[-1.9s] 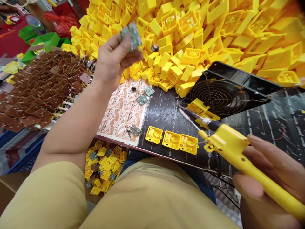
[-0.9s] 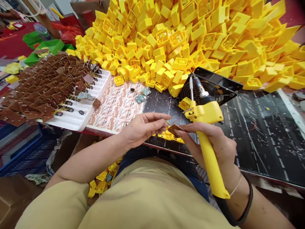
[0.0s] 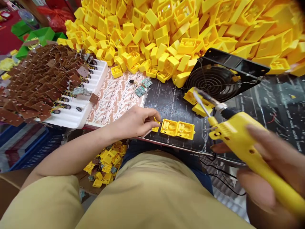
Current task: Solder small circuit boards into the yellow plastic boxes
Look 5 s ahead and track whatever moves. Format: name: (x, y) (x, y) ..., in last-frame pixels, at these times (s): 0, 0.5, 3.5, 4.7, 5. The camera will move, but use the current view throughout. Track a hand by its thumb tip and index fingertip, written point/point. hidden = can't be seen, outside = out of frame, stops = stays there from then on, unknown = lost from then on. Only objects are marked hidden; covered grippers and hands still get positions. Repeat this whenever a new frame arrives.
yellow soldering gun: hidden hidden (244, 134) (204, 113) (215, 94)
small circuit board: (140, 92) (140, 92) (140, 92) (133, 26) (160, 92)
left hand: (157, 123)/(158, 124) (162, 124)/(158, 126) (162, 119)/(160, 122) (136, 31)/(129, 38) (168, 83)/(165, 80)

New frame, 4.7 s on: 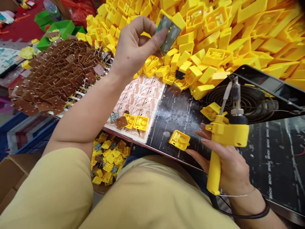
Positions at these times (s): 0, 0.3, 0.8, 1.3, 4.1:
yellow soldering gun: (229, 135) (251, 121) (236, 95) (291, 86) (231, 171)
small circuit board: (168, 33) (179, 104) (197, 110) (232, 111) hidden
left hand: (169, 39)/(158, 45) (192, 96)/(187, 92) (179, 126)/(195, 107) (162, 104)/(166, 95) (172, 132)/(170, 133)
right hand: (188, 149)/(201, 136) (194, 138)/(208, 128) (200, 118)/(202, 110) (219, 117)/(239, 107) (232, 188)/(249, 171)

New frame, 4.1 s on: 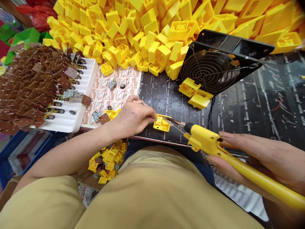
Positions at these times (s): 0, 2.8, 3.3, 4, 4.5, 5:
yellow soldering gun: (205, 140) (221, 93) (225, 100) (198, 96) (201, 98) (177, 105)
yellow plastic box: (162, 123) (87, 154) hidden hidden hidden hidden
yellow plastic box: (189, 87) (189, 87) (189, 87) (148, 112) (152, 119) (148, 123)
yellow plastic box: (201, 99) (196, 102) (193, 110) (175, 119) (175, 115) (160, 124)
left hand: (153, 118)/(152, 120) (83, 163)/(92, 148) (150, 115)/(159, 113) (145, 107)/(156, 111) (149, 121)/(155, 109) (138, 100)/(137, 92)
right hand: (210, 155)/(217, 135) (200, 110)/(202, 109) (190, 121)/(196, 112) (179, 118)/(181, 112) (175, 121)/(178, 113) (163, 130)/(161, 119)

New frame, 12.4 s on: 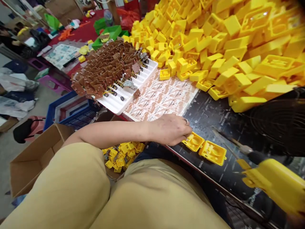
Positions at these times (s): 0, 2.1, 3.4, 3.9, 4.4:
yellow soldering gun: hidden (230, 183) hidden hidden (236, 138)
small circuit board: (136, 94) (136, 94) (136, 94) (144, 87) (155, 78)
left hand: (185, 136)/(181, 136) (184, 135)/(181, 136) (184, 135)/(181, 137) (143, 99)/(144, 101) (151, 86)/(154, 86)

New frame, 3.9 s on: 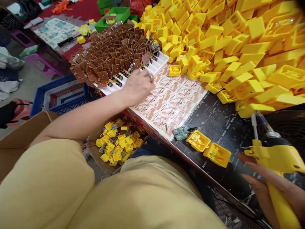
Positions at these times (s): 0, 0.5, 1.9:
small circuit board: (156, 80) (172, 70) hidden
left hand: (151, 93)/(151, 95) (165, 80)/(167, 81) (198, 135)/(195, 136)

